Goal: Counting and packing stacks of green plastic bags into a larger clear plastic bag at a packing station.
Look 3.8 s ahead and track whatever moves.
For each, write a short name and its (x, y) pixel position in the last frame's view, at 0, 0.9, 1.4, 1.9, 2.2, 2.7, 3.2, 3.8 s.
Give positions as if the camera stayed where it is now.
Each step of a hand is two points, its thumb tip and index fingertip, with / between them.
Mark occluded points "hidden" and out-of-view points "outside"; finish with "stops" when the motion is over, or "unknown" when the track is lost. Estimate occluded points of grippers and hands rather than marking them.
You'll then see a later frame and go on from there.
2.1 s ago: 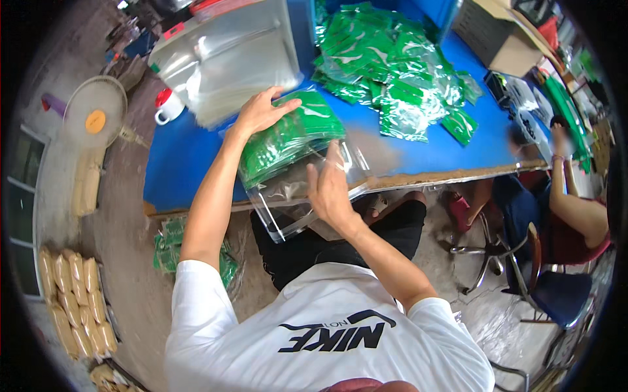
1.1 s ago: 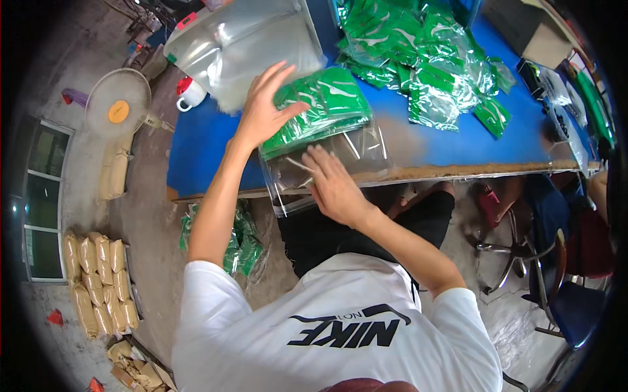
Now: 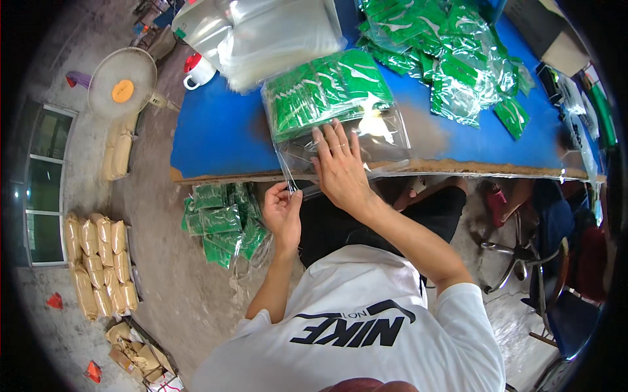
large clear bag of green pouches: (329, 97) (326, 95) (333, 99) (351, 108) (350, 110) (347, 111) (328, 76) (329, 98)
left hand: (299, 191)/(286, 182) (287, 197)/(279, 193) (297, 85)/(271, 77) (311, 93)/(293, 68) (268, 152)/(277, 146) (289, 177)/(293, 173) (204, 60)/(213, 55) (230, 73)/(239, 61)
right hand: (316, 159)/(321, 130) (301, 192)/(300, 187) (365, 212)/(363, 207) (483, 211)/(484, 203) (425, 182)/(415, 168) (423, 180)/(421, 171) (439, 11)/(437, 11) (415, 32)/(413, 38)

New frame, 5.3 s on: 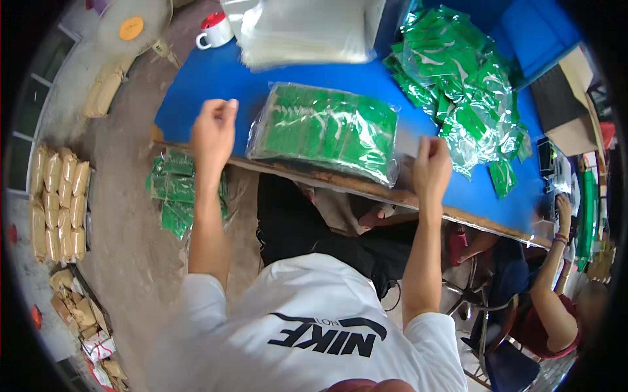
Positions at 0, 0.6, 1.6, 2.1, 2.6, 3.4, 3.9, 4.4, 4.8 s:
large clear bag of green pouches: (327, 131) (307, 189) hidden hidden hidden hidden hidden hidden hidden
stack of green and clear pouches: hidden hidden hidden hidden hidden hidden hidden (359, 186) (322, 172)
green and clear pouch: hidden hidden hidden hidden hidden hidden hidden (409, 141) (379, 140)
left hand: (234, 100)/(227, 110) (253, 186)/(239, 178) (121, 172)/(126, 161) unknown
right hand: (415, 130)/(418, 143) (348, 141)/(364, 132) unknown

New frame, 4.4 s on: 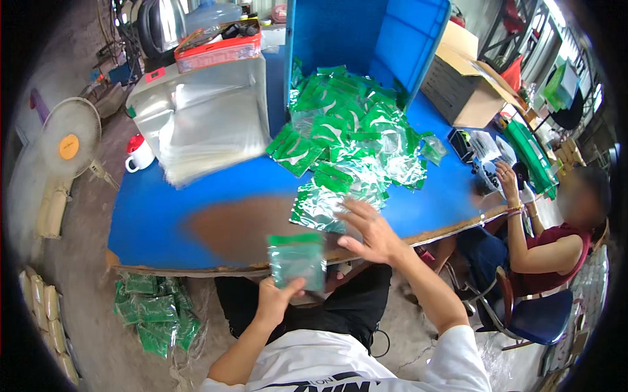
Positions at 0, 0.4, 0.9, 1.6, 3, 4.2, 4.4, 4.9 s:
stack of green and clear pouches: (296, 262) (262, 262) (259, 280) (236, 296) (282, 270) (277, 266) (264, 288) (280, 279)
green and clear pouch: (320, 208) (295, 219) (269, 230) (260, 254) hidden hidden hidden hidden
green and clear pouch: hidden hidden hidden hidden hidden (326, 185) (306, 210) hidden
left hand: (304, 281)/(305, 277) (271, 274)/(271, 268) (261, 294)/(271, 274) (249, 309)/(241, 285) (283, 289)/(282, 276) (279, 284)/(282, 269) (264, 305)/(258, 283) (274, 298)/(274, 280)
right hand: (340, 245)/(337, 220) (295, 243)/(294, 223) (295, 239)/(294, 235) (281, 271)/(276, 253) (331, 248)/(329, 228) (318, 236)/(327, 209) (314, 251)/(315, 213) (341, 243)/(351, 215)

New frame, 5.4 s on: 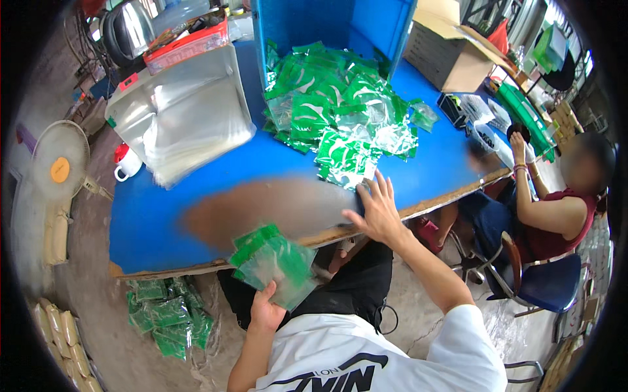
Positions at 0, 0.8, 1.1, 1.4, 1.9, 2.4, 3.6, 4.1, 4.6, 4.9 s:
stack of green and clear pouches: (274, 266) (254, 266) (253, 268) (256, 282) (261, 250) (247, 238) (276, 196) (276, 209) (272, 218) (252, 214)
green and clear pouch: hidden (344, 157) (339, 153) (299, 222) hidden hidden hidden hidden hidden hidden
green and clear pouch: hidden hidden hidden hidden (299, 115) (246, 196) hidden hidden hidden hidden
left hand: (271, 281)/(272, 265) (259, 294)/(253, 272) (258, 299)/(255, 276) (258, 311)/(244, 277) (276, 288)/(263, 259) (228, 251)/(240, 235) (285, 233)/(243, 179) (256, 208)/(224, 166) (250, 208)/(253, 191) (268, 227)/(244, 204)
right hand: (339, 220)/(350, 189) (296, 298)/(277, 241) (314, 195)/(330, 158) (312, 249)/(304, 227) (287, 142)/(286, 132) (277, 206)/(269, 190) (287, 227)/(294, 187) (291, 225)/(295, 198) (293, 227)/(295, 197) (278, 226)/(279, 198)

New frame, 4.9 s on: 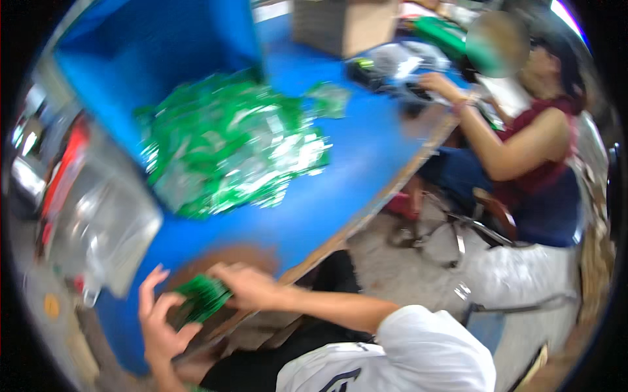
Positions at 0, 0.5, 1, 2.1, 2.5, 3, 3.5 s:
stack of green and clear pouches: (201, 297) (207, 286) (204, 298) (232, 331) (229, 336) (228, 326) (265, 357)
green and clear pouch: (180, 191) (180, 191) (180, 191) (180, 191) (192, 244) hidden hidden
green and clear pouch: hidden hidden hidden hidden hidden (218, 226) (267, 336)
left hand: (206, 319)/(181, 302) (196, 321)/(167, 278) (230, 308)/(210, 292) (243, 347)/(234, 326) (245, 350)/(235, 334) (245, 348)/(236, 332) (274, 365)/(250, 346)
right hand: (230, 295)/(217, 271) (232, 298)/(221, 270) (235, 310)/(225, 282) (227, 202)/(226, 160) (204, 253)/(196, 219) (211, 283)/(212, 252) (262, 331)/(254, 329)

